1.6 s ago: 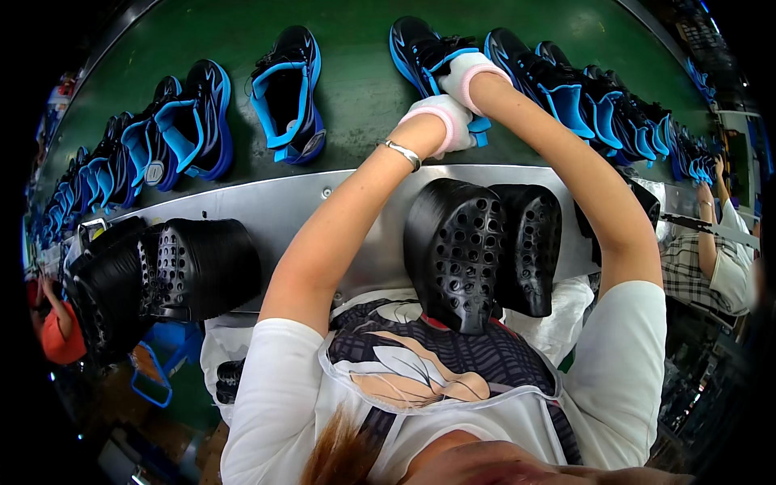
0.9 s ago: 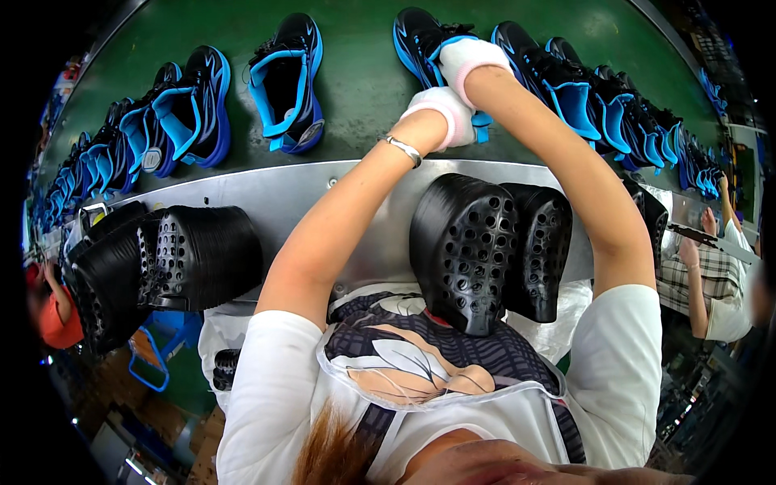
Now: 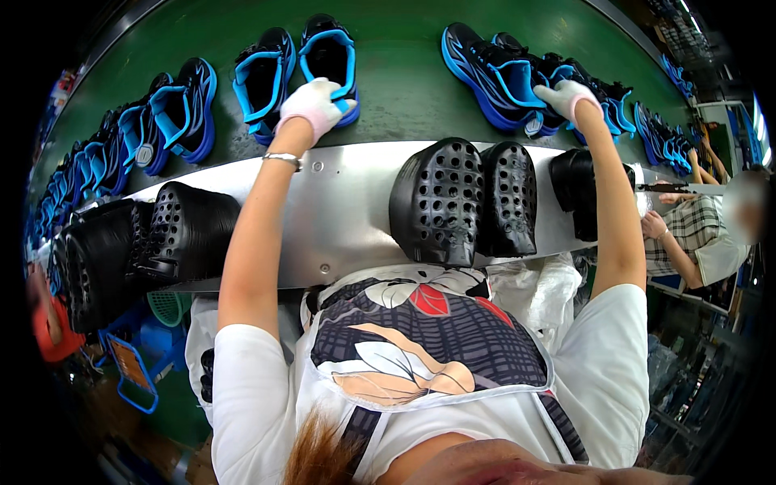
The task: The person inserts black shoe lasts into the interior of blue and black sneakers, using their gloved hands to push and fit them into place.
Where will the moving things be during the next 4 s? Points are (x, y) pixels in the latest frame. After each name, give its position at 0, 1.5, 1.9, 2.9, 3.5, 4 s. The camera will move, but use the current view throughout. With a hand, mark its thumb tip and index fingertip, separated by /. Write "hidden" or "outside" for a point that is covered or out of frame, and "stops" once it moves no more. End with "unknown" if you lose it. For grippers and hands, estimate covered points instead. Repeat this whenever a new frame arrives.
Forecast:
black and blue sneaker: (327, 67) (298, 59) (275, 79) stops
black perforated shoe last: (446, 201) (462, 190) (466, 201) (430, 107) (410, 116) (425, 92)
left hand: (354, 104)/(335, 97) (343, 105)/(318, 70) (363, 119)/(342, 86) (419, 75)/(407, 50) (380, 47)/(372, 57) (363, 54)/(379, 67)
right hand: (535, 91)/(559, 91) (483, 246)/(489, 197) (496, 252)/(497, 198) (478, 163)/(479, 105) (423, 157)/(444, 122) (446, 114)/(469, 105)

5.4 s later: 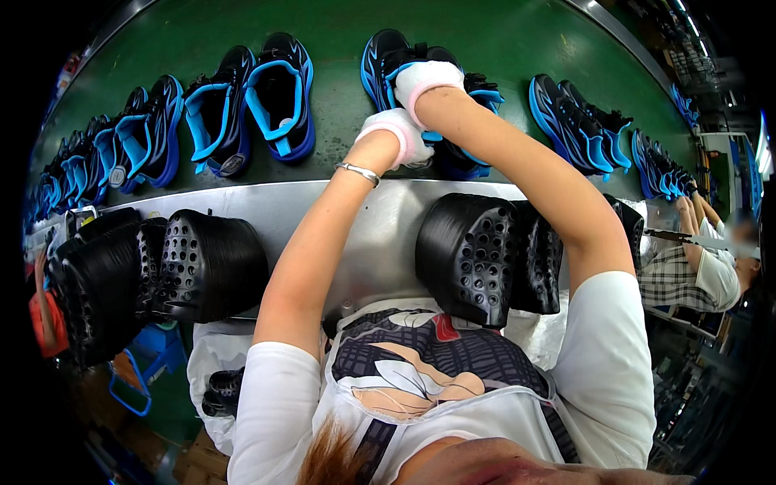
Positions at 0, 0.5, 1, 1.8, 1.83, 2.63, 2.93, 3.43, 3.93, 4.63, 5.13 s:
black and blue sneaker with tag: (394, 85) (393, 96) (387, 85) (342, 93) stops
black and blue sneaker: (470, 115) (470, 115) (470, 115) (470, 115) (470, 115) (470, 115) (470, 115) (470, 115) (470, 115) (402, 94) (394, 91)
black perforated shoe last: (542, 257) (542, 257) (542, 257) (554, 260) (557, 262) (469, 211) (453, 178) (464, 148) (476, 139) (456, 136) hidden
left hand: (429, 154)/(410, 147) (424, 150)/(407, 140) (410, 135)/(390, 115) (424, 155)/(419, 134) (427, 160)/(422, 140) (461, 172)/(481, 182) (457, 181)/(461, 168) (490, 163)/(469, 115) (486, 131)/(468, 103) (430, 155)/(420, 139) (434, 158)/(420, 147)
right hand: (411, 99)/(414, 94) (406, 96)/(405, 96) (570, 235)/(567, 223) (555, 308)/(573, 264) (558, 310)/(575, 265) (509, 250)/(500, 178) (490, 230)/(473, 159) (481, 195)/(502, 153) (504, 173)/(514, 150) (482, 149)/(500, 147) (401, 101)/(414, 96)

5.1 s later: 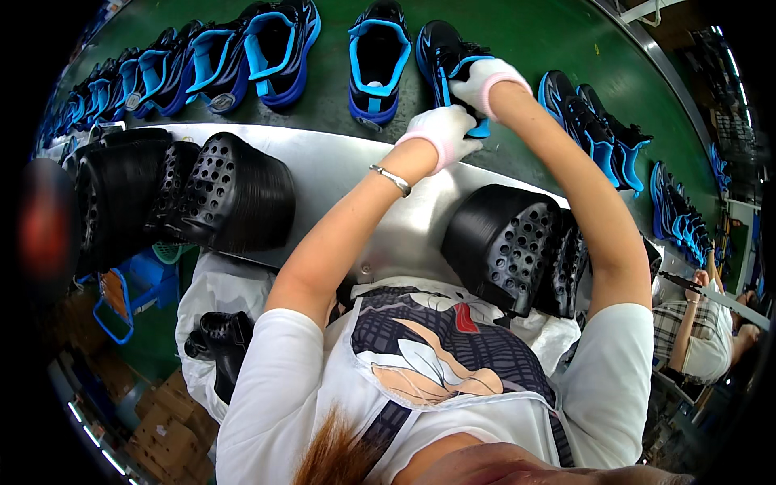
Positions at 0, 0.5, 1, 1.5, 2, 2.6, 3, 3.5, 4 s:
black and blue sneaker: (451, 75) (445, 77) (445, 73) (441, 77) (431, 87) (394, 80) (389, 74) (407, 76) (407, 76)
black perforated shoe last: (523, 255) (523, 255) (523, 255) (523, 255) (523, 255) (507, 259) (513, 261) (545, 241) (539, 198)
left hand: (476, 144)/(464, 133) (469, 148)/(453, 138) (461, 138)/(446, 131) (441, 139)/(431, 132) (438, 150)/(422, 150) (408, 118)/(381, 122) (387, 100)/(384, 68) (522, 141)/(547, 154) (549, 158)/(558, 117)
right hand: (456, 85)/(468, 85) (458, 90)/(457, 85) (475, 114)/(476, 94) (525, 300)/(537, 253) (519, 308)/(538, 264) (490, 315)/(518, 274) (485, 313)/(513, 277) (538, 331)/(583, 286) (538, 272)/(563, 205)

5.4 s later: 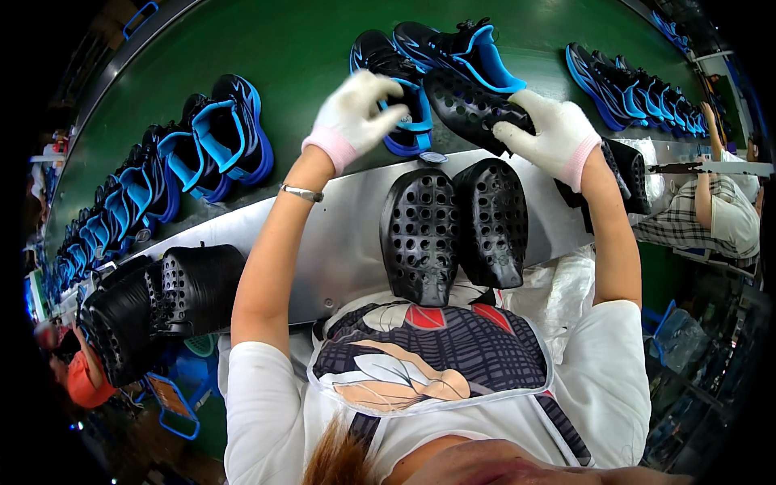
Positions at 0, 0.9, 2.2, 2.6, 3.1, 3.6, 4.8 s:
black and blue sneaker with tag: (394, 95) (386, 98) (359, 96) (363, 97) (343, 99) (302, 105) (278, 117)
black perforated shoe last: (475, 112) (403, 92) hidden hidden hidden hidden hidden
black perforated shoe last: (497, 222) (497, 222) (497, 222) (497, 222) (497, 222) (511, 211) (409, 128)
left hand: (399, 114)/(397, 94) (383, 67)/(368, 57) (407, 147)/(396, 143) (411, 140)/(397, 140) (366, 139)/(353, 129) (311, 147)/(307, 108) (394, 105)/(405, 89)
right hand: (499, 128)/(518, 117) (403, 87)/(433, 87) (394, 106)/(390, 100) (384, 101)/(382, 95) (525, 181)/(520, 163) (510, 266)/(525, 215) (456, 184)/(472, 129)

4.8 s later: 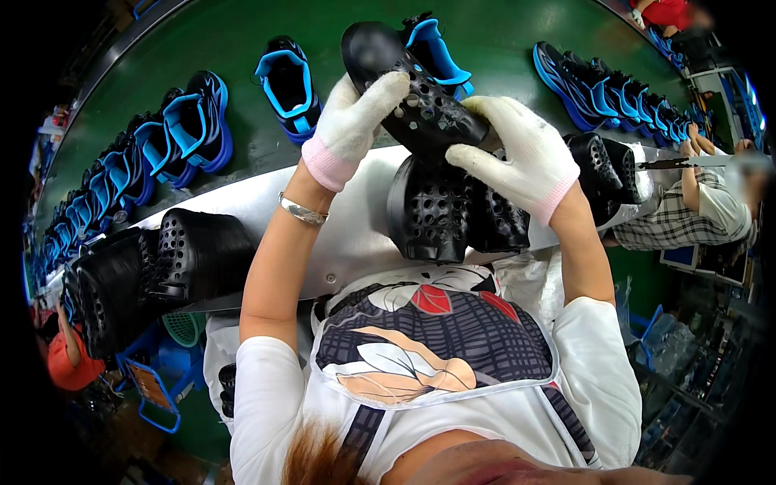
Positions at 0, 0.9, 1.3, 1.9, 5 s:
black and blue sneaker: (433, 58) (433, 58) (388, 65) (388, 68) (304, 107)
black perforated shoe last: (412, 95) (461, 72) (439, 78) hidden hidden
left hand: (397, 76)/(407, 66) (448, 69)/(441, 72) (424, 107)/(424, 90) (436, 116)/(424, 110) unknown
right hand: (453, 156)/(470, 108) (481, 101)/(495, 91) (469, 75)/(483, 69) (390, 72)/(399, 66) unknown

